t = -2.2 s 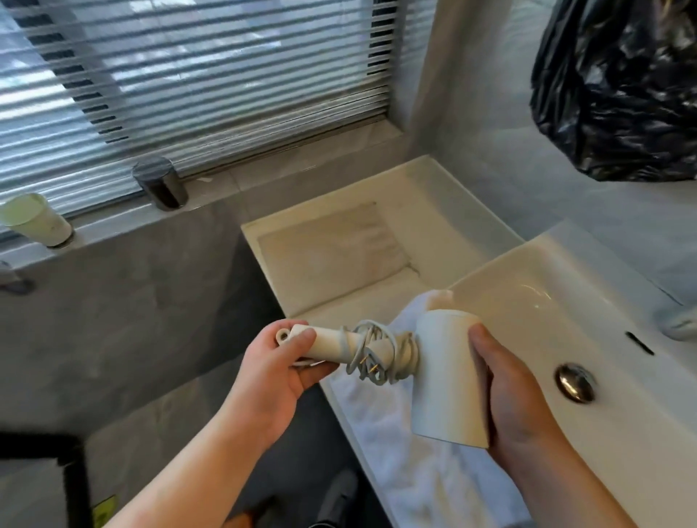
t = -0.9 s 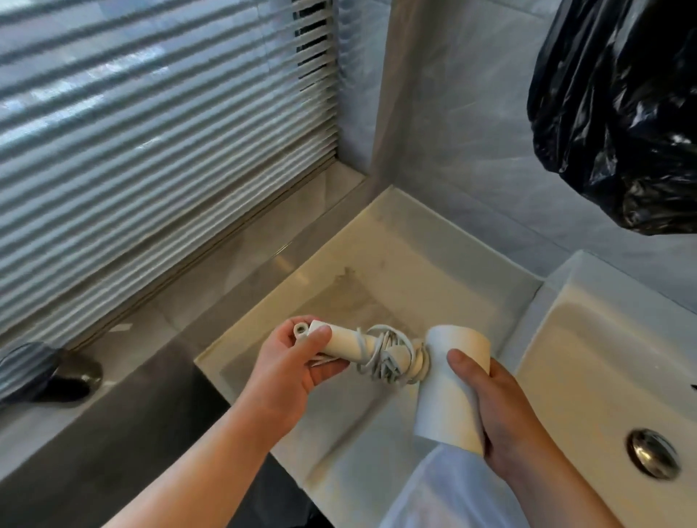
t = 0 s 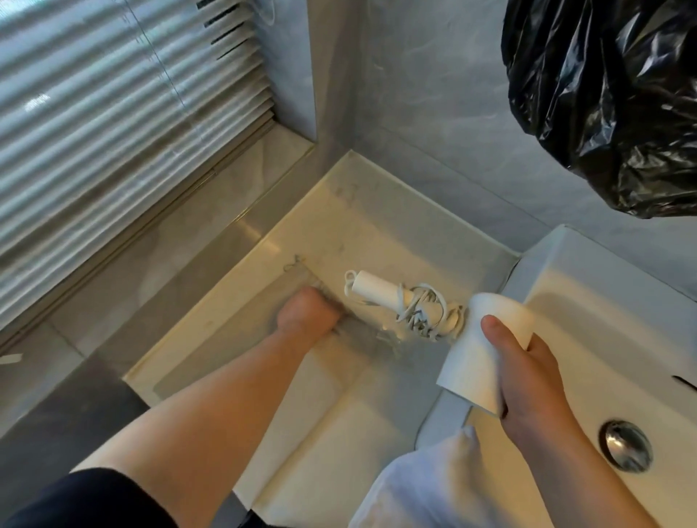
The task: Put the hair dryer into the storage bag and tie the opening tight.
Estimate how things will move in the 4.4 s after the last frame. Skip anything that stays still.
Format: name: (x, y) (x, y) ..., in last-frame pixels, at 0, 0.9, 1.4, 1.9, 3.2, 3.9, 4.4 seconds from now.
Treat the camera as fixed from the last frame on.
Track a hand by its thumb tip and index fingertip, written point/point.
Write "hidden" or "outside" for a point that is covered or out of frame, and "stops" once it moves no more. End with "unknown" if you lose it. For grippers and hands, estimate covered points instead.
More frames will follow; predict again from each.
white hair dryer with wrapped cord: (457, 332) (438, 366) (422, 400) (389, 404) hidden hidden hidden
beige drawstring storage bag: (289, 386) (319, 389) (305, 325) (299, 332) (311, 330) (306, 325) (304, 328)
left hand: (340, 302)/(333, 317) (341, 300)/(351, 297) (347, 354)/(370, 332) (358, 397)/(383, 376) (314, 414)/(309, 443) (316, 431)/(312, 428) (301, 443)/(287, 459)
right hand: (484, 320)/(491, 319) (451, 346)/(489, 317) (435, 378)/(487, 367) (383, 382)/(413, 379) (355, 420)/(344, 402) (350, 387)/(349, 369) (395, 381)/(393, 379)

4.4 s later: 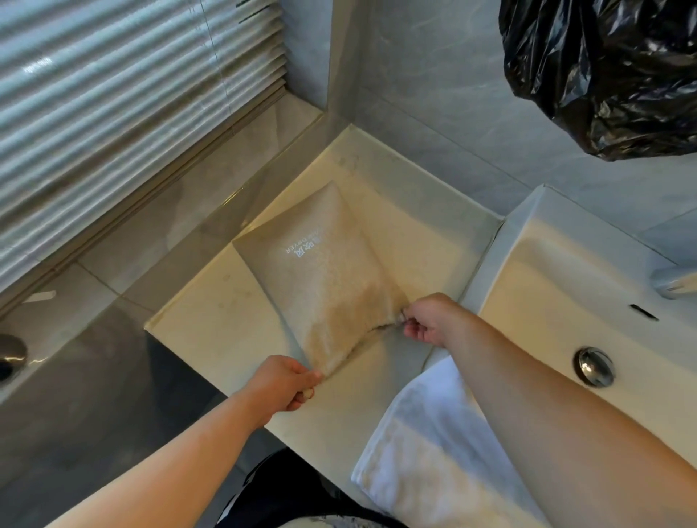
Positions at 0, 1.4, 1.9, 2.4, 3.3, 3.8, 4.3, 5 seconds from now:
beige drawstring storage bag: (318, 278) (316, 265) (334, 255) (352, 269) (528, 307) outside outside outside
left hand: (322, 373)/(311, 386) (301, 294)/(297, 298) (271, 260)/(270, 274) (283, 232)/(292, 231) (457, 229)/(468, 236) outside outside outside
right hand: (403, 320)/(403, 316) (340, 287)/(339, 301) (376, 281)/(372, 262) (425, 291)/(411, 272) (650, 376)/(611, 321) outside outside outside

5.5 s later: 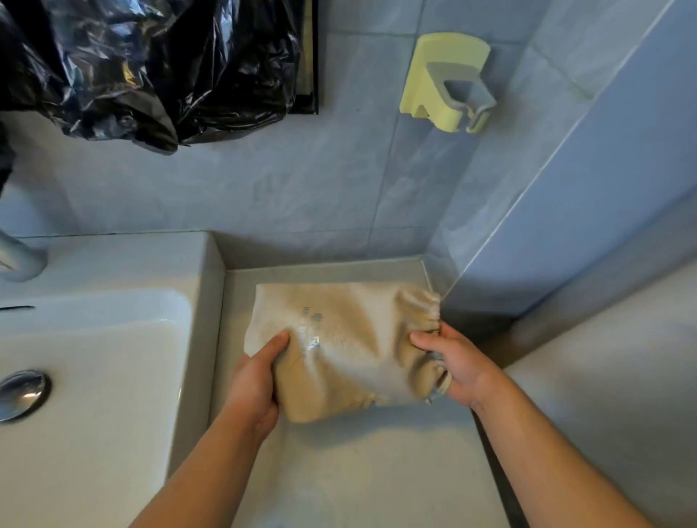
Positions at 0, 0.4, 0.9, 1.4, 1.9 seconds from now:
beige drawstring storage bag: (346, 348) (329, 319) (331, 307) (324, 306) (323, 307)
left hand: (291, 334)/(290, 331) (285, 306)/(285, 314) (305, 317)/(265, 285) (312, 331)/(277, 288) (303, 326)/(281, 301)
right hand: (406, 339)/(399, 322) (374, 303)/(370, 291) (384, 284)/(396, 267) (340, 307)/(355, 271) (348, 310)/(360, 276)

